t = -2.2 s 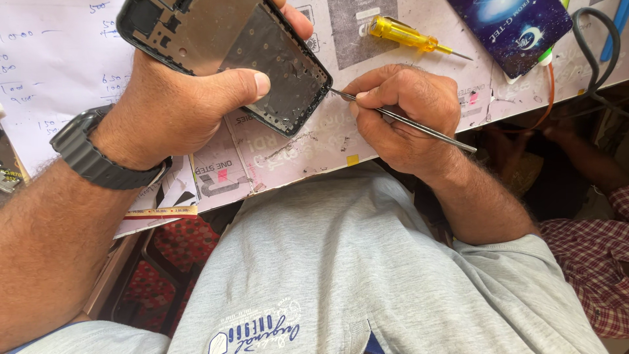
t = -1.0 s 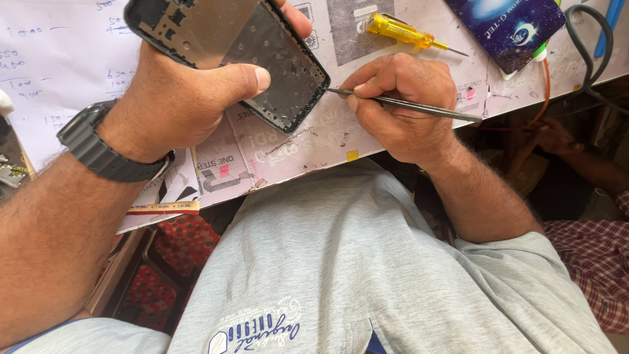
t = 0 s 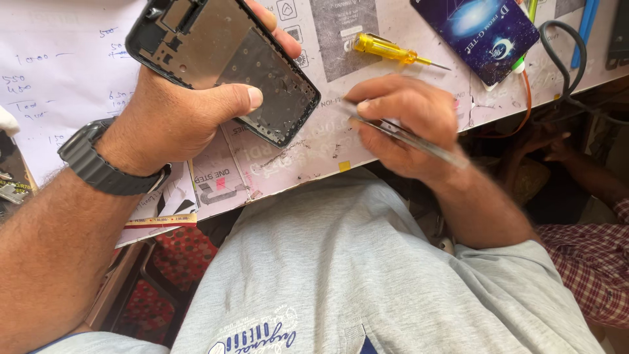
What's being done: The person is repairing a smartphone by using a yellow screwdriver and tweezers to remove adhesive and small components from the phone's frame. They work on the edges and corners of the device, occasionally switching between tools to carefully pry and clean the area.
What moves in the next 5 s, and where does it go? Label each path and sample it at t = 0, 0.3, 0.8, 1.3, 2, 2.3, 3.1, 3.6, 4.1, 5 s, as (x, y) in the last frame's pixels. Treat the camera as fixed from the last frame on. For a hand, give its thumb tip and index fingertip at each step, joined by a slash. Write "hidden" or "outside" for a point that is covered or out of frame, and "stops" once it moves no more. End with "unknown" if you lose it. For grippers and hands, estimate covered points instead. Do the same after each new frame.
black smartphone frame: (226, 61) (224, 51) (220, 68) (220, 63) (225, 61) (226, 60) (225, 63) (225, 61) (231, 58) (220, 74)
metal tweezers: (405, 136) (386, 95) (399, 57) stops
yellow screwdriver: (398, 53) (398, 53) (457, 78) (398, 96) (396, 79) (432, 47) (395, 75) (392, 74) (388, 78) (331, 129)
left hand: (254, 97)/(275, 33) (252, 98)/(265, 14) (249, 103)/(266, 34) (251, 99)/(278, 46) (254, 97)/(286, 45) (256, 98)/(284, 44) (257, 97)/(287, 50) (257, 93)/(288, 47) (255, 94)/(287, 50) (257, 100)/(281, 67)
right hand: (350, 116)/(362, 109) (371, 64)/(364, 62) (407, 98)/(417, 69) (376, 101)/(396, 75) (368, 80)/(391, 67) (395, 49)/(409, 37) (371, 81)/(391, 68) (365, 82)/(387, 73) (365, 83)/(382, 73) (332, 109)/(319, 104)

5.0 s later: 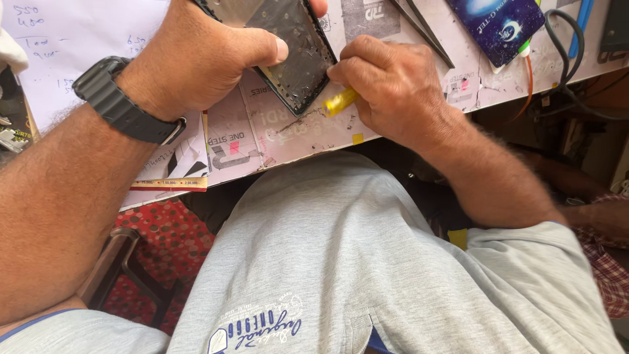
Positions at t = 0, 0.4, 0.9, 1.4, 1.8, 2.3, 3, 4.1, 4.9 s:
yellow screwdriver: (346, 97) (346, 106) (415, 121) (380, 121) (355, 122) (379, 114) (344, 119) (394, 31) (350, 121)
left hand: (283, 51)/(310, 18) (285, 48)/(318, 12) (286, 52)/(316, 17) (280, 49)/(312, 12) (285, 48)/(314, 12) (285, 50)/(313, 13) (288, 48)/(315, 13) (284, 47)/(308, 15) (295, 55)/(326, 17)
right hand: (346, 80)/(336, 71) (339, 84)/(342, 64) (380, 92)/(393, 96) unknown

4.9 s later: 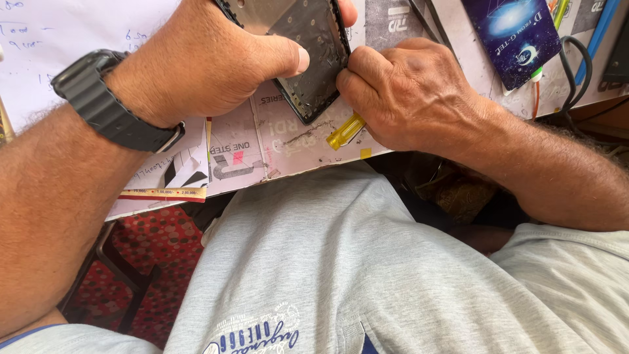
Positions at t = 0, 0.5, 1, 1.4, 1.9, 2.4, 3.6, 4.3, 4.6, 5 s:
black smartphone frame: (273, 22) (272, 20) (270, 16) (265, 21) (261, 22) (259, 19) (262, 33) stops
yellow screwdriver: (350, 128) (446, 84) (402, 98) (366, 110) (337, 91) hidden (393, 128) (394, 127) (394, 116) (396, 116)
left hand: (305, 60)/(340, 23) (301, 60)/(339, 26) (297, 61)/(337, 22) (295, 61)/(335, 21) (286, 63)/(327, 14) (286, 62)/(324, 25) (287, 68)/(295, 36) (286, 66)/(285, 47) (289, 65)/(299, 41) (282, 65)/(317, 34)
right hand: (348, 102)/(348, 78) (419, 45)/(459, 38) unknown

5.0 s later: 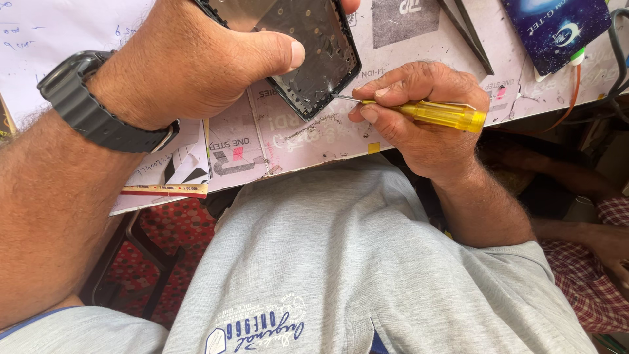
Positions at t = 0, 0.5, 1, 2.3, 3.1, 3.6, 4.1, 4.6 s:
black smartphone frame: (267, 17) (264, 19) (268, 16) (267, 22) (267, 23) (271, 22) (266, 23) (280, 23)
yellow screwdriver: (418, 110) (435, 107) (415, 127) (419, 110) (413, 115) (412, 118) (407, 118) (400, 109)
left hand: (288, 52)/(330, 16) (294, 54)/(327, 15) (300, 58)/(330, 8) (296, 62)/(308, 29) (296, 61)/(308, 22) (292, 60)/(290, 35) (292, 64)/(329, 17) (290, 71)/(303, 55)
right hand: (368, 104)/(379, 98) (384, 105)/(394, 95) (365, 116)/(380, 111) (373, 108)/(382, 101) (367, 111)/(377, 106) (362, 113)/(375, 107) (358, 116)/(371, 110) (353, 119)/(369, 108)

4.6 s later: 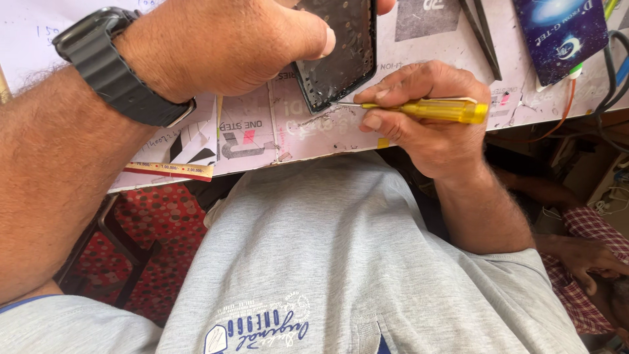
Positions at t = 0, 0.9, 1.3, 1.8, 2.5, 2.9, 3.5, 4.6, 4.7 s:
black smartphone frame: (310, 8) (324, 20) (322, 20) (327, 18) (325, 14) (326, 12) (329, 13) (311, 4) (311, 2)
yellow screwdriver: (418, 109) (426, 112) (413, 121) (395, 162) (379, 172) (380, 171) (384, 165) (478, 147) (489, 146)
left hand: (313, 59)/(328, 44) (310, 56)/(317, 47) (308, 56)/(313, 47) (304, 60)/(308, 52) (303, 60)/(305, 53) (304, 58)/(309, 49) stops
right hand: (369, 115)/(387, 106) (394, 121)/(404, 109) (376, 123)/(385, 111) (359, 125)/(373, 134) (345, 131)/(360, 140) (353, 132)/(366, 136) (358, 123)/(368, 131) (425, 125)/(436, 110) (437, 125)/(436, 107)

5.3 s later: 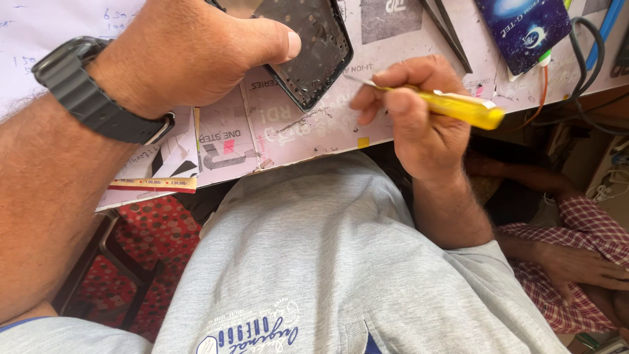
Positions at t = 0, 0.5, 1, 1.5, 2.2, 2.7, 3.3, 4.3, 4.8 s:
black smartphone frame: (270, 10) (259, 5) outside outside outside outside (260, 2) outside outside
metal tweezers: (447, 31) (447, 31) (447, 31) (456, 25) (445, 128) (411, 118) (403, 114) (417, 117) (402, 113)
yellow screwdriver: (432, 100) (433, 105) (397, 59) (381, 55) stops
left hand: (286, 52)/(272, 46) (287, 39)/(281, 24) (279, 24)/outside (279, 32)/outside (289, 28)/(286, 0) (288, 34)/(286, 12) (284, 37)/(285, 16) (287, 26)/(277, 16) (291, 26)/(279, 21)
right hand: (406, 97)/(386, 86) (366, 102)/(375, 94) (384, 72)/(409, 48) (441, 49)/(455, 32) (387, 123)/(389, 115) (367, 125)/(374, 102) (375, 123)/(376, 84) (373, 101)/(381, 85) (357, 107)/(364, 97)

